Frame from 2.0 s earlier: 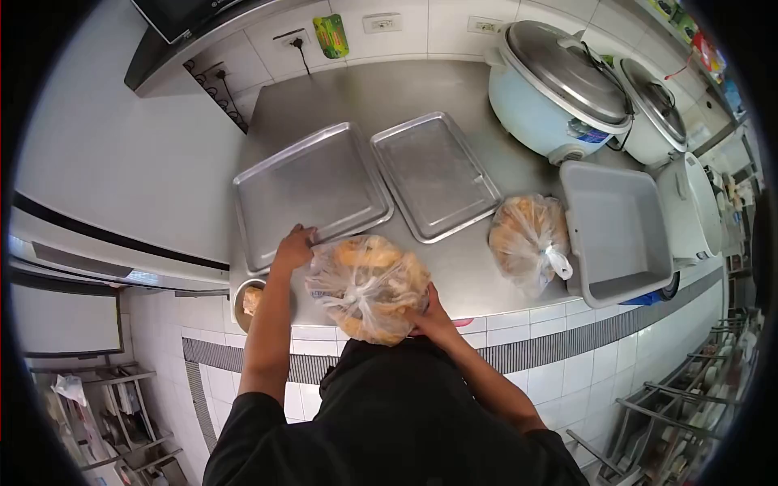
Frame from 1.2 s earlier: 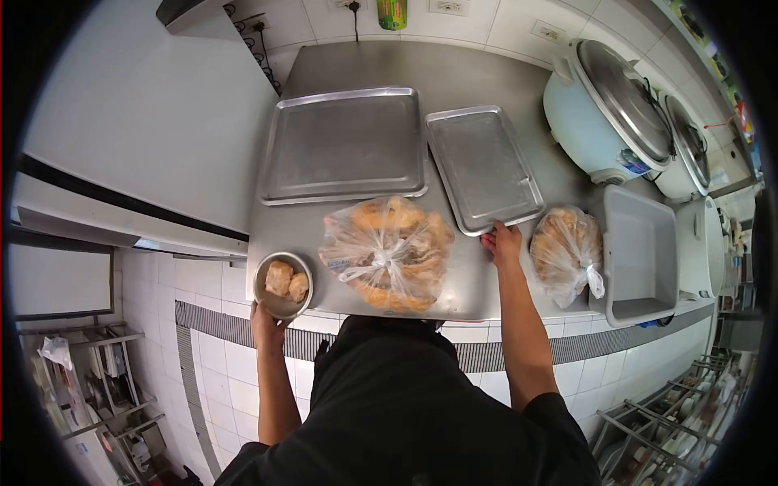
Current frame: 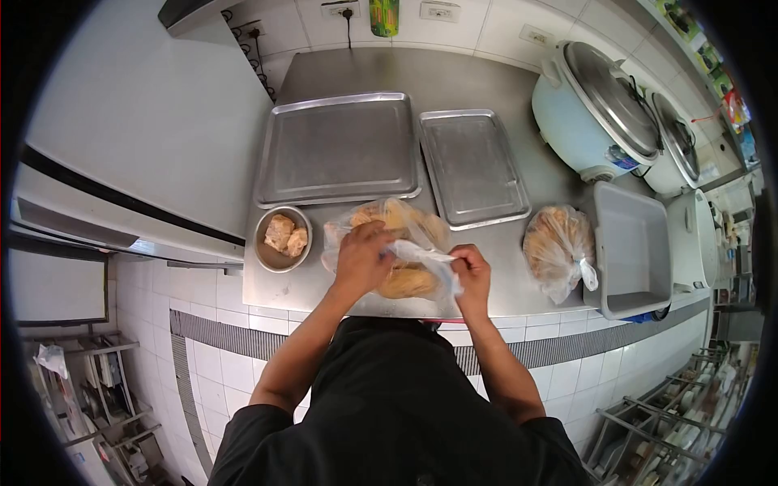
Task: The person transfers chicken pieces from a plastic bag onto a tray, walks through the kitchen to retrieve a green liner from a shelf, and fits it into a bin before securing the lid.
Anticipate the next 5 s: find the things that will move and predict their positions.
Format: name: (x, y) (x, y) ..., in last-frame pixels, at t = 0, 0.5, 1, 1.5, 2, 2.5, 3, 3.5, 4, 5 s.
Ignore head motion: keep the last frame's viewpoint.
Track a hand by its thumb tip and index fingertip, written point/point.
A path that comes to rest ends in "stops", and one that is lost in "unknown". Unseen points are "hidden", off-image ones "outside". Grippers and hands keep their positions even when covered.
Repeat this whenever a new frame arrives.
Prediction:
clear plastic bag: (389, 250) (405, 255) (408, 253) (417, 256) (420, 259) (420, 259) (420, 259) (420, 259) (411, 261) (406, 267)
golden chicken half: hidden hidden (424, 252) (420, 253) (442, 258) (473, 126) (464, 131) (462, 125) stops
golden chicken half: hidden hidden hidden hidden hidden (384, 276) (384, 276) (384, 276) (389, 286) (485, 150)
left hand: (389, 251)/(392, 236) (374, 224)/(379, 224) (424, 268)/(418, 254) (420, 288)/(425, 265) (427, 288)/(442, 246) (473, 129)/(480, 129) (470, 124)/(471, 120) (466, 220)/(472, 219) (378, 283)/(384, 272) (497, 148)/(496, 134)
right hand: (455, 261)/(450, 259) (422, 256)/(414, 243) (467, 233)/(462, 198) (446, 265)/(445, 251) (525, 267)/(521, 260) (529, 314)/(524, 311) (537, 342)/(532, 341) (508, 272)/(507, 265) (454, 316)/(452, 317) (527, 315)/(529, 306)

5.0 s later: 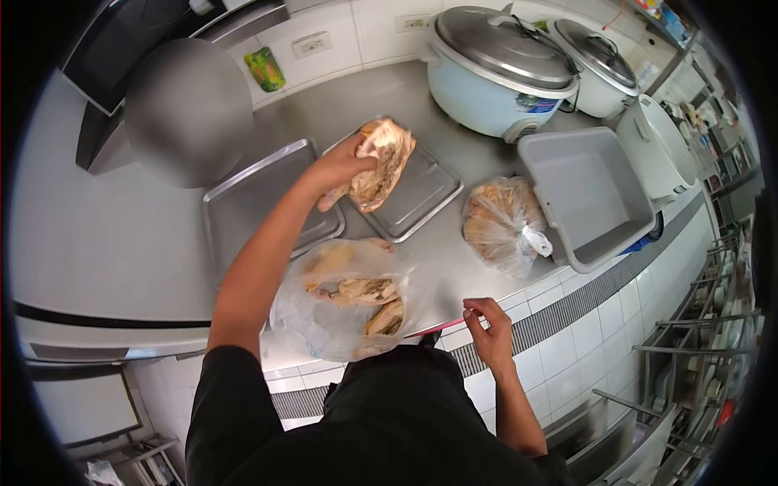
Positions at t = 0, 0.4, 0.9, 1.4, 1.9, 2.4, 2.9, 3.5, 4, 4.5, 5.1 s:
golden chicken half: (379, 165) (403, 159) (391, 163) stops
golden chicken half: (362, 290) (362, 290) (367, 291) (371, 292) (339, 291) (422, 185) (417, 195) stops
golden chicken half: (385, 318) (385, 318) (385, 318) (385, 318) (385, 318) (385, 318) (385, 318) (375, 312) (294, 270) (406, 199) (408, 183)
left hand: (377, 163)/(377, 147) (400, 171)/(405, 154) (374, 314)/(378, 301) (371, 302)/(368, 283) (319, 312)/(333, 282) (418, 173)/(418, 180) (365, 244)/(367, 248) (366, 320)/(367, 300) (250, 266)/(276, 229) (388, 225)/(389, 197) (341, 262)/(356, 259)
right hand: (469, 312)/(468, 303) (494, 320)/(494, 313) (447, 294)/(449, 279) (415, 281)/(413, 254) (427, 267)/(433, 248) (493, 315)/(491, 307) (455, 301)/(455, 292) (426, 287)/(423, 265) (406, 264)/(397, 264) (436, 179)/(432, 177) (432, 192)/(425, 191)

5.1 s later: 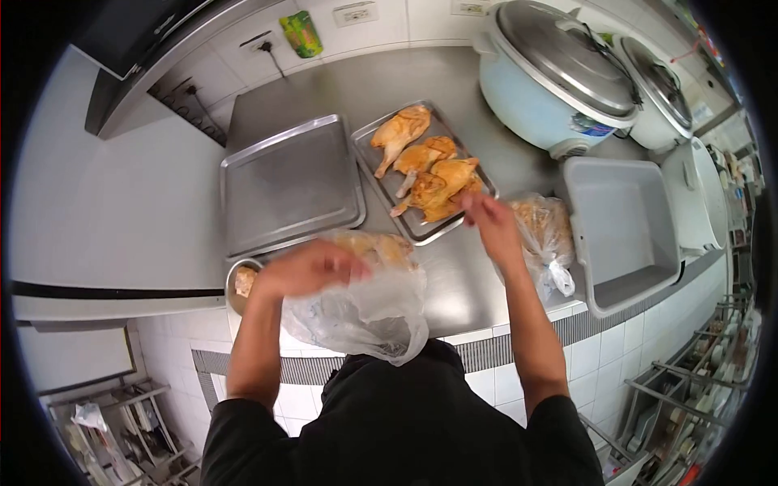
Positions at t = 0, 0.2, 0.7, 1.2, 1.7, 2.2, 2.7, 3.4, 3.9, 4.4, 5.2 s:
clear plastic bag: (361, 300) (356, 293) (352, 281) (357, 291) (357, 291) (350, 293) (353, 283) stops
chicken half with pale bony side: hidden hidden (355, 248) (334, 271) (345, 231) (366, 209) (337, 261) (351, 269) (355, 271) (368, 264) (418, 137)
small chicken wing: hidden hidden hidden hidden (380, 293) (380, 293) (381, 289) (358, 241) (363, 246) (379, 247) (417, 188)
left hand: (352, 276)/(369, 273) (337, 293)/(341, 286) (337, 274)/(336, 244) (319, 301)/(352, 274) (321, 245)/(364, 223) (354, 228)/(371, 192) (322, 282)/(328, 246) (349, 298)/(339, 257) (351, 294)/(344, 255) (366, 296)/(361, 256) (420, 136)/(417, 121)
right hand: (465, 208)/(457, 205) (365, 330)/(350, 322) (388, 251)/(387, 223) (391, 251)/(381, 245) (445, 256)/(435, 249) (389, 295)/(389, 286) (391, 291)/(386, 282) (356, 264)/(357, 225) (354, 268)/(362, 239) (374, 260)/(372, 246) (512, 320)/(509, 316)

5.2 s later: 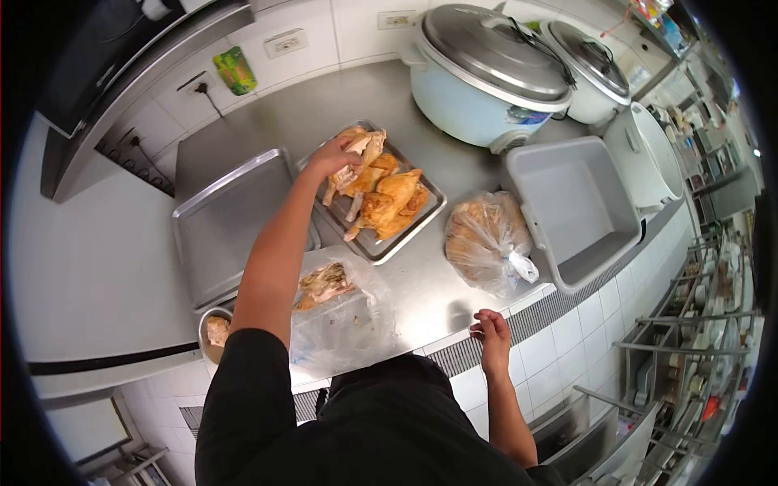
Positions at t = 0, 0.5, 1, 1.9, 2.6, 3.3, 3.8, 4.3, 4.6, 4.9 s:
chicken half with pale bony side: (359, 158) (360, 158) (360, 158) (360, 158) (360, 158) (380, 157) (378, 156) (349, 169) (351, 167) (355, 166)
golden chicken half: (325, 284) (328, 282) (331, 280) (322, 301) (340, 136) (342, 143) stops
small chicken wing: (365, 210) (381, 172) (371, 172) (381, 172) (381, 172) (390, 178) (409, 152) (368, 169) stops
left hand: (360, 157)/(356, 142) (346, 295)/(351, 278) (315, 301)/(314, 270) (310, 332)/(310, 281) (340, 139)/(343, 130) (372, 162)/(357, 157) (369, 164)/(354, 160) (345, 182)/(333, 173) (349, 177)/(337, 169) (355, 169)/(344, 165)
right hand: (484, 317)/(480, 314) (459, 293)/(455, 292) (373, 175)/(376, 168) (441, 272)/(439, 266) (423, 285)/(424, 279) (396, 183)/(404, 173) (411, 144)/(413, 150) (376, 167)/(375, 158) (380, 155)/(381, 152) (382, 153)/(384, 150)

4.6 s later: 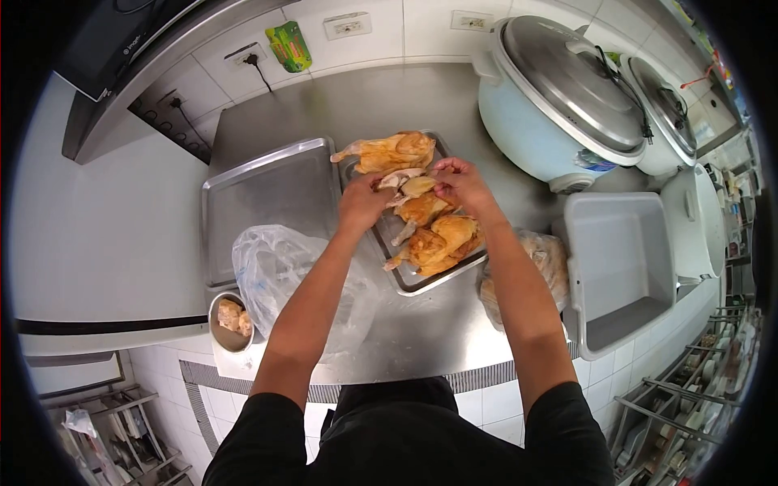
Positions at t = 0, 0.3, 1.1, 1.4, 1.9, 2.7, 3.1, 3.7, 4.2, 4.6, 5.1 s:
clear plastic bag: (298, 289) (298, 289) (298, 289) (298, 289) (298, 289) (330, 318) (303, 373) (242, 477) outside outside outside
golden chicken half: (393, 152) (393, 152) (403, 147) (415, 155) (404, 157) (404, 157) (404, 157) hidden hidden hidden hidden
small chicken wing: (418, 186) (423, 183) (447, 178) (423, 179) (424, 186) (425, 200) hidden hidden hidden hidden hidden
left hand: (394, 191)/(383, 179) (403, 183)/(391, 174) (385, 168)/(384, 134) (394, 172)/(395, 141) (396, 188)/(387, 177) (341, 351)/(332, 309) (329, 370)/(325, 353) (265, 480)/(234, 474) outside outside outside
right hand: (433, 173)/(434, 170) (435, 171)/(438, 167) (470, 172)/(470, 165) (441, 186)/(437, 173) (433, 191)/(424, 179) (362, 354)/(367, 315) (328, 378)/(318, 346) (259, 473)/(249, 464) (273, 436)/(277, 432) (232, 437)/(236, 436) outside

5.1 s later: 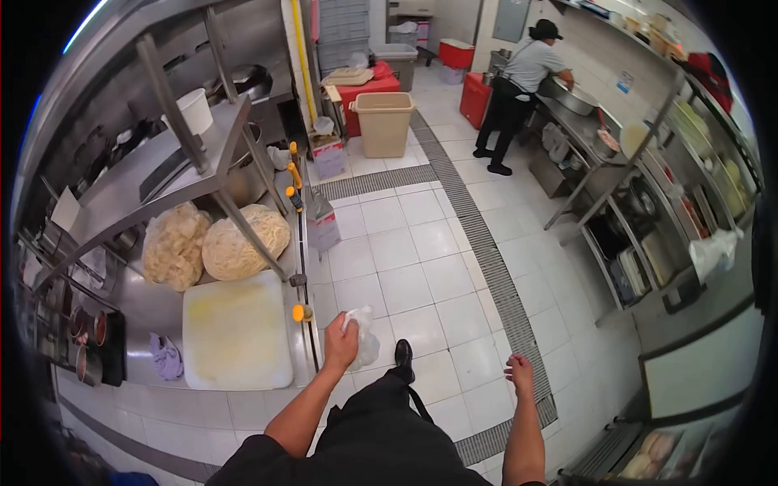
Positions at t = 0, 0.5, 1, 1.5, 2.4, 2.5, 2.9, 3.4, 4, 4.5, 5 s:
clear plastic bag: (361, 335) (433, 184) (377, 198) (393, 149) (452, 60) (451, 59) (434, 55) (415, 54) (418, 47) (434, 55) (438, 55)
gray plastic bin: (394, 64) (394, 64) (394, 64) (394, 64) (394, 64) (394, 64) (394, 64) (391, 64) (395, 59) (411, 67) (413, 65)
left hand: (353, 320)/(355, 323) (432, 181)/(427, 187) (381, 203)/(367, 207) (391, 151)/(382, 158) (444, 54)/(443, 56) (432, 54)/(433, 56) (383, 52)/(381, 54) (375, 55)/(372, 58) (380, 51)/(378, 54) (404, 57)/(401, 60) (423, 60)/(423, 65)
right hand: (511, 358)/(510, 356) (499, 332)/(497, 336) (506, 220)/(506, 225) (464, 121)/(464, 124) (453, 61)/(452, 61) (453, 60)/(452, 60) (437, 56)/(434, 57) (415, 53)/(415, 55) (418, 47)/(418, 48) (431, 54)/(432, 54) (437, 51)/(438, 53)

